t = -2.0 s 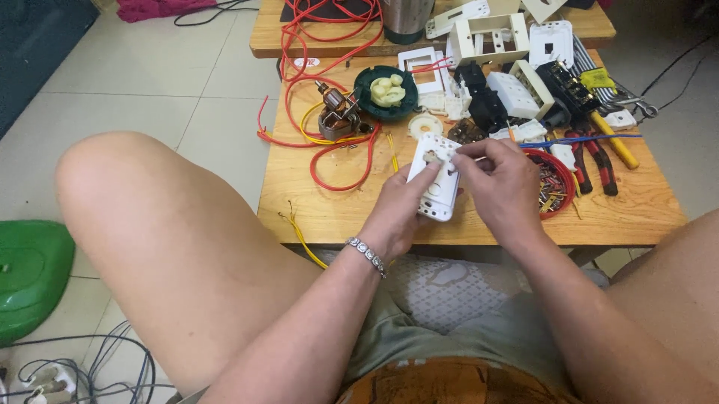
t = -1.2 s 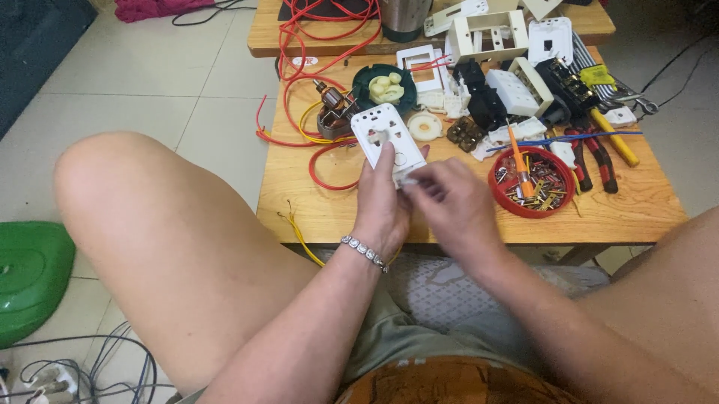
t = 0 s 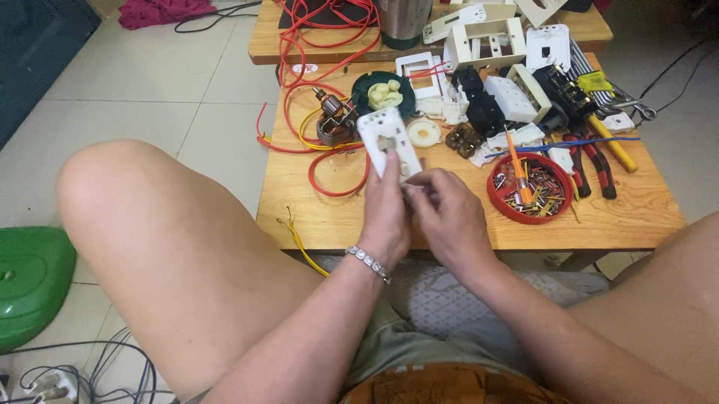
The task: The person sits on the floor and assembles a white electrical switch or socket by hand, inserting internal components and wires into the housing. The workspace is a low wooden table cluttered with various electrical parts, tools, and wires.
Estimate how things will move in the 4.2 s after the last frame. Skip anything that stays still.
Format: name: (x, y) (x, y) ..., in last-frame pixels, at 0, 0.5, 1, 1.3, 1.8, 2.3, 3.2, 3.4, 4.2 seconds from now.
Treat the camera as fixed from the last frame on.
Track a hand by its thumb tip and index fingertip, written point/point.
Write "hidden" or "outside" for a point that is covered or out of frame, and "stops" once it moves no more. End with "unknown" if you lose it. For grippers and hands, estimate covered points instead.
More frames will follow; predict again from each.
white socket faceplate: (390, 150) (416, 141) (409, 145) (404, 142) (441, 142) (400, 143) (414, 146) (390, 151) (400, 144)
small white tissue wad: (406, 186) (415, 183) (424, 179) (424, 183) (421, 183) (419, 184) (429, 180) (415, 188) (423, 181)
left hand: (391, 151)/(388, 144) (427, 152)/(416, 136) (416, 155)/(416, 148) (415, 150)/(405, 138) (450, 163)/(441, 138) (406, 150)/(395, 143) (422, 156)/(412, 145) (391, 148)/(388, 142) (408, 144)/(397, 141)
right hand: (413, 192)/(411, 184) (423, 185)/(421, 186) (426, 187)/(433, 182) (424, 191)/(427, 178) (445, 176)/(443, 189) (421, 195)/(426, 175) (433, 185)/(438, 178) (418, 201)/(416, 176) (423, 191)/(424, 175)

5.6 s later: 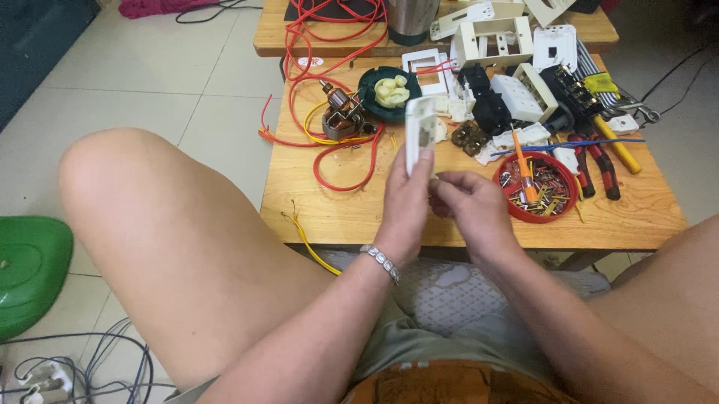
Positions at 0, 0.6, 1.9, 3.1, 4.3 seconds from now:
white socket faceplate: (420, 139) (405, 144) (416, 143) (436, 141) (407, 145)
left hand: (431, 148)/(420, 136) (413, 144)/(402, 138) (427, 146)/(411, 139) (445, 155)/(429, 138) (408, 145)/(399, 142)

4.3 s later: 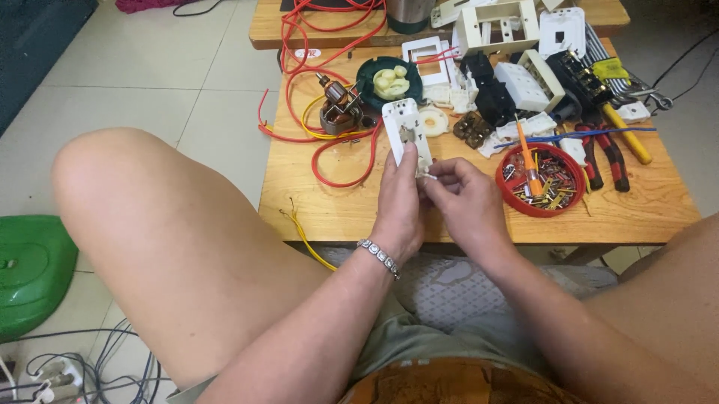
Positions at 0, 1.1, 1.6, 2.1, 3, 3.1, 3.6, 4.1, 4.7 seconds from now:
white socket faceplate: (408, 141) (401, 136) (431, 130) (404, 138) (407, 141) (406, 145) (427, 145) (437, 154) (450, 168)
small white tissue wad: (426, 175) (414, 178) (434, 174) (416, 177) (418, 178) (429, 167) hidden hidden (449, 154)
left hand: (408, 142)/(400, 138) (395, 136)/(399, 130) (427, 131)/(418, 124) (388, 137)/(398, 136) (388, 141)/(398, 138) (391, 140)/(400, 136) (399, 142)/(434, 152) (405, 141)/(430, 151) (435, 147)/(452, 150)
right hand: (429, 186)/(430, 176) (416, 187)/(421, 175) (433, 180)/(431, 181) (417, 187)/(423, 181) (419, 181)/(418, 171) (430, 174)/(432, 166) (422, 178)/(422, 169) (432, 177)/(430, 169) (455, 155)/(458, 146)

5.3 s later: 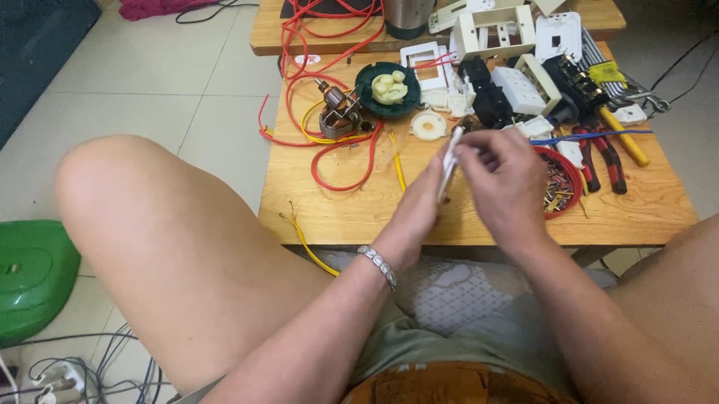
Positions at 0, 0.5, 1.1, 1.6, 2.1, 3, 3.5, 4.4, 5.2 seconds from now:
white socket faceplate: (449, 165) (417, 153) (453, 178) (447, 173) (450, 171) (419, 174) (428, 184) (430, 177) (436, 168)
small white tissue wad: (455, 154) (457, 148) (460, 141) (461, 148) (481, 134) (446, 172) (455, 171) (428, 167) (448, 154)
left hand: (436, 152)/(449, 142) (401, 139)/(413, 140) (460, 164)/(454, 154) (445, 157)/(439, 152) (443, 152)/(441, 151) (399, 146)/(388, 133) (412, 159)/(402, 142) (410, 142)/(444, 157) (432, 150)/(428, 143)
right hand: (460, 153)/(463, 147) (416, 185)/(413, 175) (465, 142)/(466, 136) (468, 148)/(470, 144) (486, 140)/(487, 136) (445, 153)/(440, 163) (458, 154)/(453, 161) (431, 172)/(436, 157) (447, 165)/(446, 162)

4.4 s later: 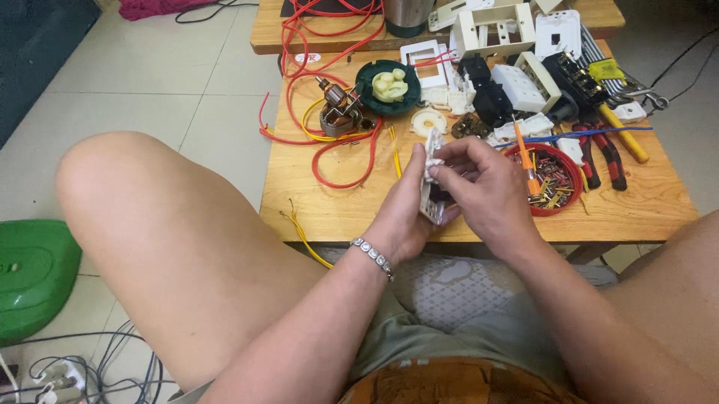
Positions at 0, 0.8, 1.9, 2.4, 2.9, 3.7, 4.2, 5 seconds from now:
white socket faceplate: (434, 176) (441, 167) (452, 165) (443, 178) (446, 166) (445, 172) (447, 174) (450, 165)
small white tissue wad: (433, 166) (452, 153) (463, 153) (448, 159) (448, 161) (449, 163) (456, 155) (458, 160)
left hand: (414, 141)/(449, 156) (437, 148)/(432, 142) (457, 153)/(451, 133) (430, 151)/(443, 145) (445, 154)/(446, 136) (428, 142)/(441, 145) (439, 144)/(448, 138) (452, 154)/(450, 138)
right hand: (435, 171)/(440, 155) (452, 164)/(450, 161) (463, 162)/(460, 161) (458, 166)/(454, 157) (452, 179)/(452, 172) (453, 172)/(456, 164) (465, 167)/(467, 155) (457, 172)/(460, 164)

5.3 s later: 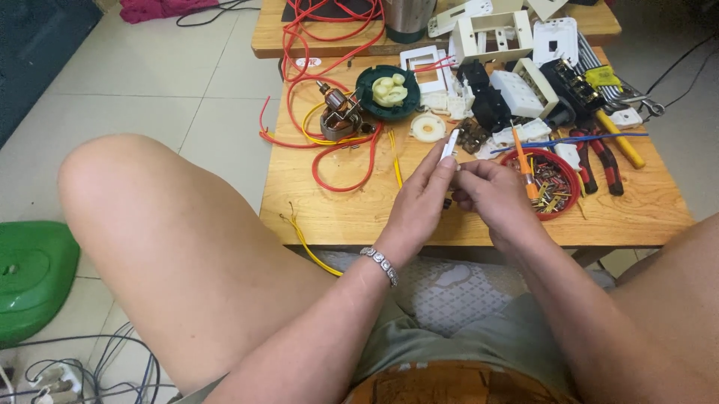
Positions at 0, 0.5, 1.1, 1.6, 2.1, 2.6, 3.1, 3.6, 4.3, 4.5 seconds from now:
white socket faceplate: (448, 166) (416, 159) (411, 158) (417, 146) (414, 151) (405, 148) (420, 156) (414, 158) (408, 155) (417, 156)
small white tissue wad: (449, 165) (434, 172) (428, 173) (432, 189) (425, 187) (417, 184) (427, 169) (421, 178) (422, 178) hidden
left hand: (452, 153)/(448, 136) (390, 136)/(411, 138) (389, 132)/(408, 135) (403, 123)/(405, 106) (401, 124)/(400, 107) (391, 125)/(388, 112) (409, 133)/(409, 125) (404, 143)/(397, 134) (405, 134)/(392, 126) (418, 136)/(403, 119)
right hand: (455, 178)/(451, 174) (431, 188)/(435, 179) (429, 191)/(430, 184) (437, 183)/(433, 187) (427, 188)/(430, 181) (418, 192)/(418, 188) (428, 178)/(428, 170) (421, 191)/(423, 183) (426, 188)/(421, 167) (433, 188)/(427, 173)

